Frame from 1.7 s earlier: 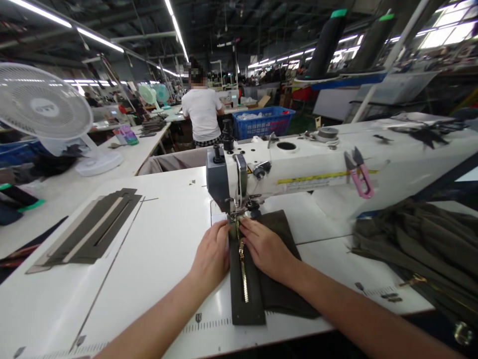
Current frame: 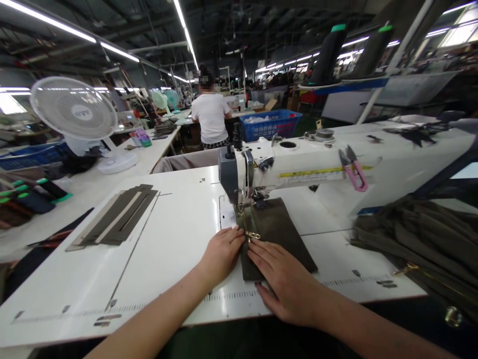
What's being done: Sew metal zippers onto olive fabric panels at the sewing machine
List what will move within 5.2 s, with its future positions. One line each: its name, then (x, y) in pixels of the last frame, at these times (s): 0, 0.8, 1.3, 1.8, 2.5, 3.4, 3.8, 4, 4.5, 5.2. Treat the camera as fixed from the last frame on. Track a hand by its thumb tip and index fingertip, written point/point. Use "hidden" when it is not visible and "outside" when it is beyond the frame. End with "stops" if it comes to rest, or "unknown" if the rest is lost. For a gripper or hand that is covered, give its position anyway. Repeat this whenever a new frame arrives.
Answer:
olive fabric panel with metal zipper and slotted facing: (272, 236) (271, 230) (268, 221) (261, 222) (267, 224) (267, 219) (267, 213) (264, 211) (264, 213) (263, 208)
left hand: (240, 245)/(249, 239) (241, 240)/(249, 235) (240, 226)/(246, 224) (235, 236)/(242, 224) (237, 238)/(249, 225) (238, 236)/(248, 231) (236, 226)/(245, 222) (234, 227)/(244, 222) (238, 226)/(240, 227) (237, 221)/(241, 222)
right hand: (259, 280)/(246, 254) (258, 258)/(247, 254) (253, 238)/(243, 237) (250, 218)/(252, 215) (249, 209)/(255, 210) (253, 242)/(243, 231) (250, 230)/(241, 220) (248, 231)/(241, 220) (251, 227)/(245, 225) (247, 225)/(243, 216)

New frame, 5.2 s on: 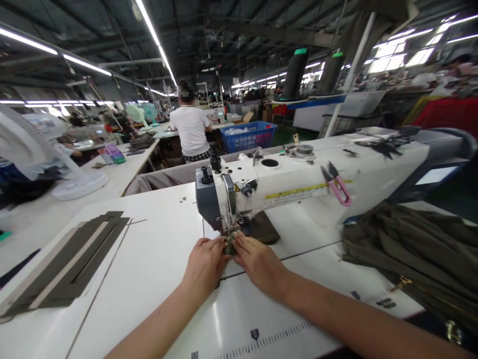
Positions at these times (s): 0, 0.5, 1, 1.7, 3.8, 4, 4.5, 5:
olive fabric panel with metal zipper and slotted facing: (252, 230) (250, 231) (249, 230) (241, 230) (272, 263) (269, 259) (270, 260) (268, 255)
right hand: (237, 253)/(231, 241) (239, 247)/(231, 240) (239, 245)/(230, 241) (252, 240)/(249, 233) (262, 207)/(260, 209) (246, 247)/(238, 243) (240, 247)/(233, 245) (238, 241)/(236, 246)

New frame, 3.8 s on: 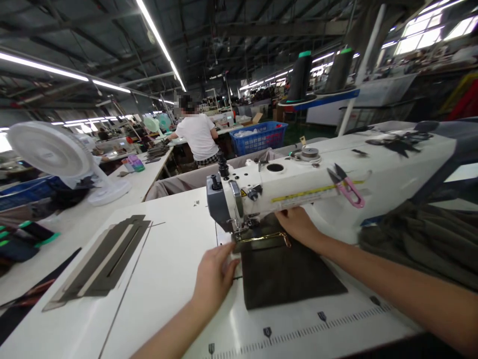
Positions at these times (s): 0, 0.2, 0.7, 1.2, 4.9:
left hand: (237, 259)/(239, 247) (235, 252)/(240, 250) (238, 251)/(244, 252) (239, 246)/(242, 246) (220, 321)/(215, 281)
right hand: (271, 210)/(269, 211) (257, 248)/(249, 244) (251, 248)/(245, 246) (249, 243)/(248, 248) unknown

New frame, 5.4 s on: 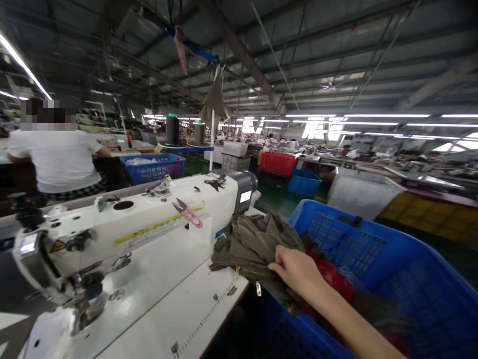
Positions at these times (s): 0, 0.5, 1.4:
olive fabric panel with metal zipper: (273, 261) (187, 350) outside
right hand: (274, 260)/(279, 260) outside outside

